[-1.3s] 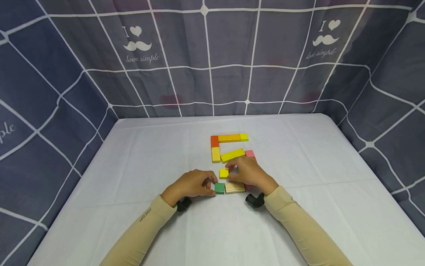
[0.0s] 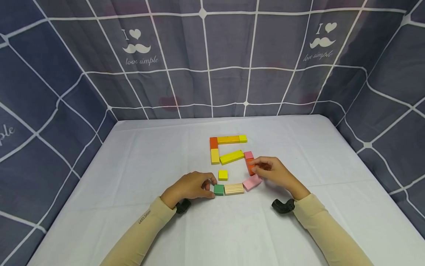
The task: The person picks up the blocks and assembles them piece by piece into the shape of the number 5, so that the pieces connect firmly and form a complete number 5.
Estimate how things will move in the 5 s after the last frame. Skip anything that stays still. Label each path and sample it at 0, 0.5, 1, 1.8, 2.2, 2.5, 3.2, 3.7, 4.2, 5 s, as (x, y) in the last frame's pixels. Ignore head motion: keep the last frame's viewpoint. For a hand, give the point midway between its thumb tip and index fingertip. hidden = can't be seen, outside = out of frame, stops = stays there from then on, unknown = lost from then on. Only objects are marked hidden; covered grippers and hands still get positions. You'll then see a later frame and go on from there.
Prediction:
small yellow cube block: (223, 175) (223, 175) (223, 175) (223, 175) (223, 175) (223, 175) (213, 176) (210, 177) (210, 179) hidden
right hand: (251, 169) (255, 175) (257, 179) stops

